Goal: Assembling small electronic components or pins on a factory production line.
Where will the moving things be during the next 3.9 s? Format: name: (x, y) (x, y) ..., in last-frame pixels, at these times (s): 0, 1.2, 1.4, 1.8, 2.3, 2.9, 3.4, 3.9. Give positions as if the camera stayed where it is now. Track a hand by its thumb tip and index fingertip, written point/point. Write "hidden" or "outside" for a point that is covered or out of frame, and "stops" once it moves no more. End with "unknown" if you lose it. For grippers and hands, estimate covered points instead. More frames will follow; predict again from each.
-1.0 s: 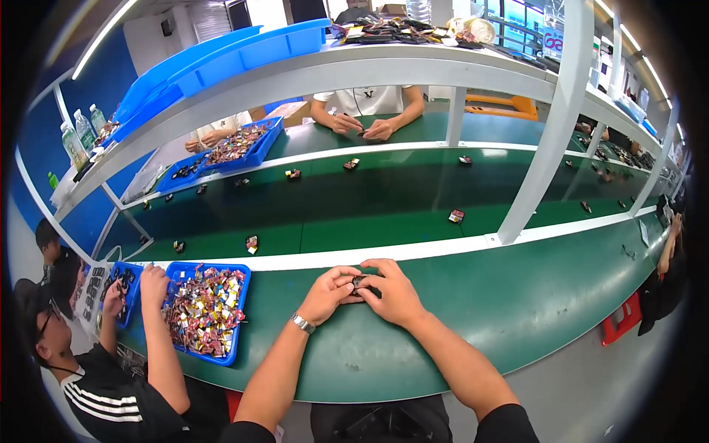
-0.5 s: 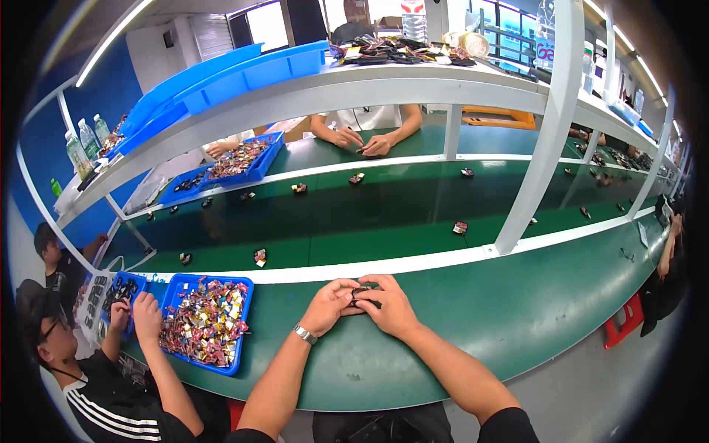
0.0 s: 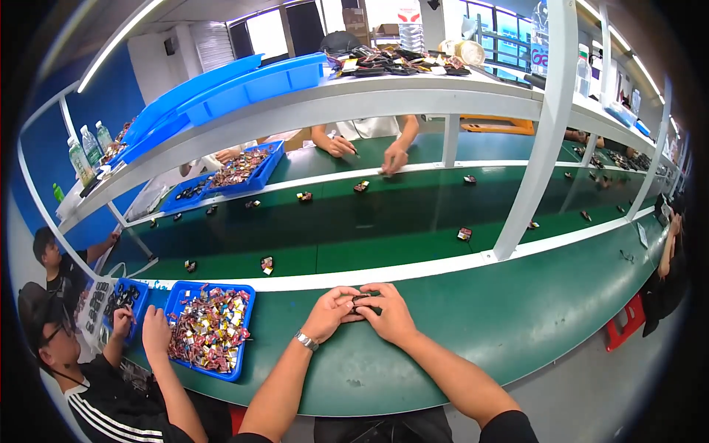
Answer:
small black electronic component with wires: (359, 303) (358, 301) (359, 300) (359, 301) (359, 302) (361, 307) (362, 307) (376, 266)
left hand: (353, 301)/(357, 294) (351, 300)/(356, 289) (351, 299)/(357, 289) (352, 299)/(357, 290) (354, 299)/(357, 291) (355, 300)/(358, 294) (357, 303)/(360, 293) (319, 280)/(321, 276)
right hand: (362, 310)/(359, 303) (361, 306)/(359, 299) (365, 303)/(364, 296) (362, 305)/(362, 297) (363, 303)/(362, 294) (364, 302)/(364, 294) (365, 299)/(364, 295) (381, 257)/(383, 255)

